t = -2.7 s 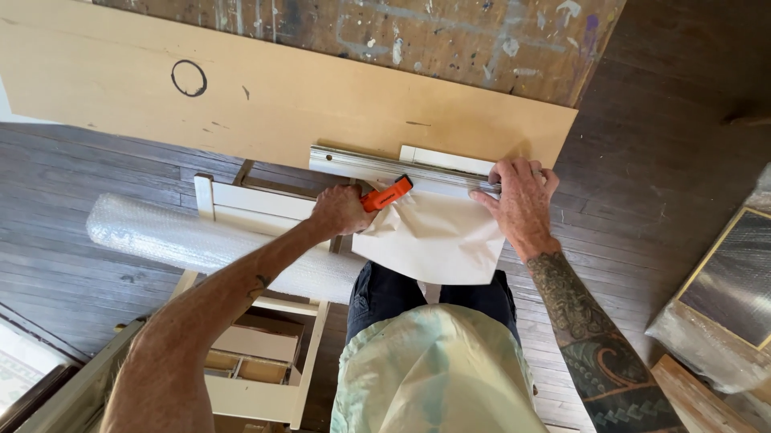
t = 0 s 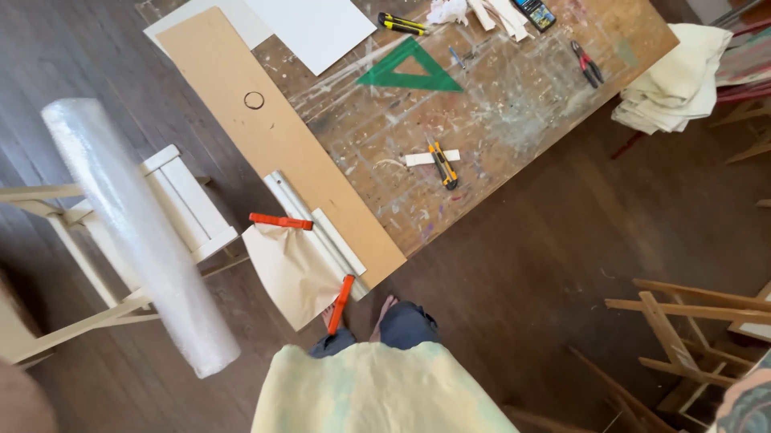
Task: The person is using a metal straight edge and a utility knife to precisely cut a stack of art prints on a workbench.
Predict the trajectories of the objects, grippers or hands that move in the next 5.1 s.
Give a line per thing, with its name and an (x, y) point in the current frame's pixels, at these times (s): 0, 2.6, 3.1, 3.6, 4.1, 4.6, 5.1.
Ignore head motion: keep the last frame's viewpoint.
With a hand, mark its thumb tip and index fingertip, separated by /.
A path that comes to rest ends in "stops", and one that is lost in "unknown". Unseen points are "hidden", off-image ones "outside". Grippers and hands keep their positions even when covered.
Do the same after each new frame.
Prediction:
orange and black utility knife: (443, 166) (539, 5) (397, 220) (329, 236) (325, 234) (326, 236) (371, 274)
white paper offcut strip: (430, 158) outside hidden hidden hidden hidden hidden

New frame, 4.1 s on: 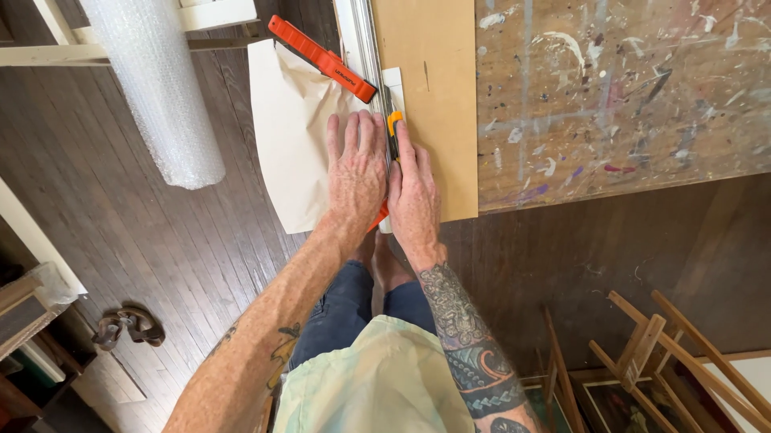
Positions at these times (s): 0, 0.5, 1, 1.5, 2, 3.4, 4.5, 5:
orange and black utility knife: (394, 132) (394, 132) (427, 231) (413, 247) (435, 221) (388, 119) (394, 167) (398, 201)
left hand: (384, 167)/(376, 120) (385, 166)/(374, 120) (385, 190)/(374, 114) (389, 189)/(374, 111) (391, 189)/(376, 109) (386, 145)/(375, 107) (382, 164)/(374, 108) (393, 177)/(374, 109)
right hand: (395, 165)/(400, 122) (393, 166)/(395, 122) (421, 250)/(431, 218) (413, 270)/(418, 241) (429, 247)/(442, 212) (389, 151)/(395, 108) (400, 203)/(401, 162) (402, 236)/(405, 197)

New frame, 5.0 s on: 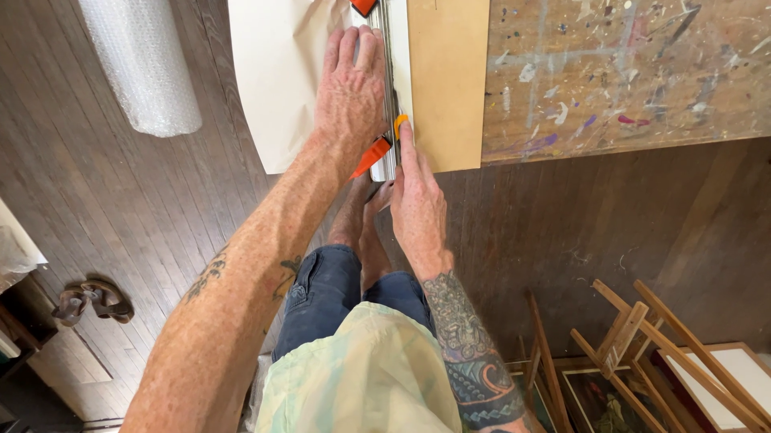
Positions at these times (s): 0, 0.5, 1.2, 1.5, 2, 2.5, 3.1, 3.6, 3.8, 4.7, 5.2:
orange and black utility knife: (399, 132) (405, 180) (405, 51) (393, 27) (392, 25) (394, 56) (401, 142) (415, 196) (419, 125) (386, 47) (392, 101)
left hand: (391, 118)/(375, 29) (387, 131)/(376, 27) (384, 113)/(377, 28) (378, 81)/(377, 25) (385, 78)/(379, 27) (384, 95)/(379, 29) (390, 130)/(379, 31) (388, 130)/(375, 31) (383, 113)/(377, 45) (396, 85)/(381, 42) (386, 126)/(374, 48)
right hand: (400, 175)/(407, 125) (406, 218)/(411, 175) (402, 95)/(417, 40) (396, 68)/(403, 9) (394, 71)/(399, 9) (398, 102)/(402, 44) (401, 183)/(407, 135) (414, 227)/(421, 184) (412, 158)/(428, 101) (391, 87)/(393, 19) (395, 147)/(398, 87)

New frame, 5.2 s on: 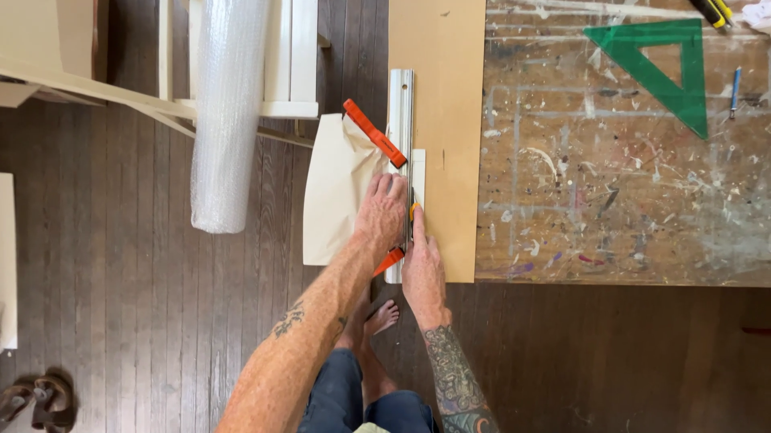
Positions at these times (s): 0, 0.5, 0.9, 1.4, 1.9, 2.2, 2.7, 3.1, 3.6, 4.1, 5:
orange and black utility knife: (413, 216) (412, 281) (432, 258) (416, 176) (417, 180) (416, 193) (416, 220) (414, 274) (429, 211) (417, 177) (417, 175)
left hand: (402, 239)/(401, 185) (399, 242)/(402, 185) (400, 241)/(402, 185) (403, 234)/(406, 182) (415, 210)/(406, 182) (413, 222)/(405, 182) (404, 240)/(403, 185) (400, 245)/(402, 184) (400, 242)/(402, 186) (401, 218)/(405, 181) (417, 204)/(407, 181)
right hand: (411, 249)/(418, 208) (408, 313)/(418, 274) (424, 283)/(440, 246) (416, 199)/(423, 161) (414, 207)/(421, 167) (414, 222)/(421, 182) (415, 255)/(422, 214) (412, 308)/(419, 266) (426, 235)/(441, 195) (417, 202)/(424, 164) (416, 202)/(421, 162)

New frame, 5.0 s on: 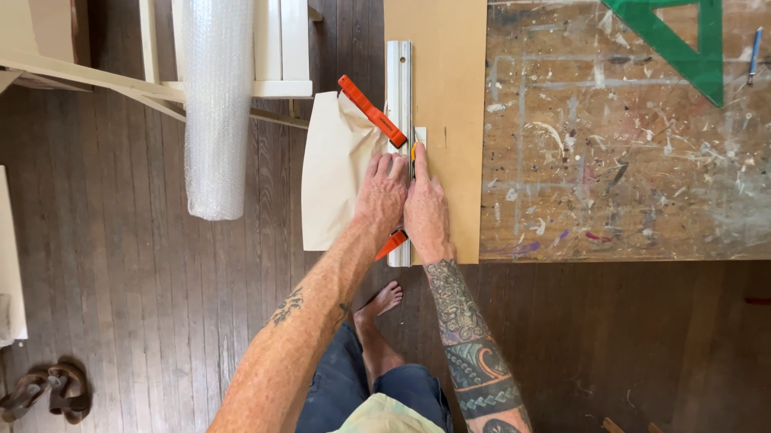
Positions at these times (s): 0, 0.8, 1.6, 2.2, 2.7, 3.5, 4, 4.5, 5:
orange and black utility knife: (414, 158) (413, 223) (430, 230) (415, 159) (416, 191) (422, 290) (430, 166) (425, 163) (415, 160)
left hand: (416, 187)/(405, 164) (402, 220)/(401, 165) (402, 230)/(401, 166) (409, 200)/(406, 162) (410, 216)/(404, 166) (403, 229)/(403, 163) (403, 226)/(403, 165) (404, 224)/(405, 164) (412, 194)/(407, 164)
right hand: (414, 186)/(418, 144) (412, 254)/(421, 211) (424, 255)/(438, 213) (416, 184)/(423, 143) (415, 219)/(422, 176) (419, 313)/(433, 275) (426, 193)/(438, 151) (423, 188)/(434, 148) (416, 185)/(421, 144)

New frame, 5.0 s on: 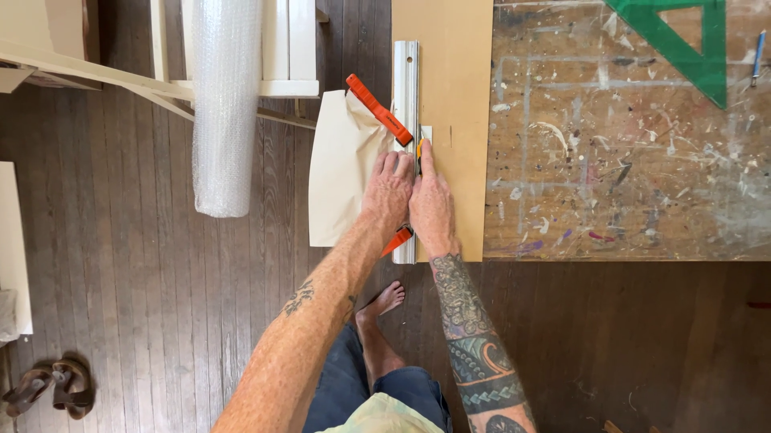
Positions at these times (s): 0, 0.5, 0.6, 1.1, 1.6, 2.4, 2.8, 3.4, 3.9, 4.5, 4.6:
orange and black utility knife: (419, 154) (416, 183) (416, 194) (417, 263) (429, 184) (420, 159) (420, 197) (419, 262) (433, 194) (422, 154) (423, 155)
left hand: (416, 188)/(410, 159) (413, 197)/(406, 162) (410, 202)/(405, 164) (404, 225)/(406, 162) (403, 217)/(405, 161) (419, 186)/(410, 159) (409, 222)/(408, 159) (405, 227)/(405, 162) (405, 223)/(406, 164) (410, 205)/(411, 163) (410, 200)/(412, 163)
right hand: (419, 179)/(426, 139) (417, 210)/(422, 168) (416, 223)/(422, 180) (415, 294)/(424, 255) (424, 209)/(439, 169) (419, 182)/(426, 141) (420, 226)/(427, 184) (417, 294)/(424, 255) (429, 221)/(442, 180) (420, 179)/(429, 138) (421, 179)/(429, 138)

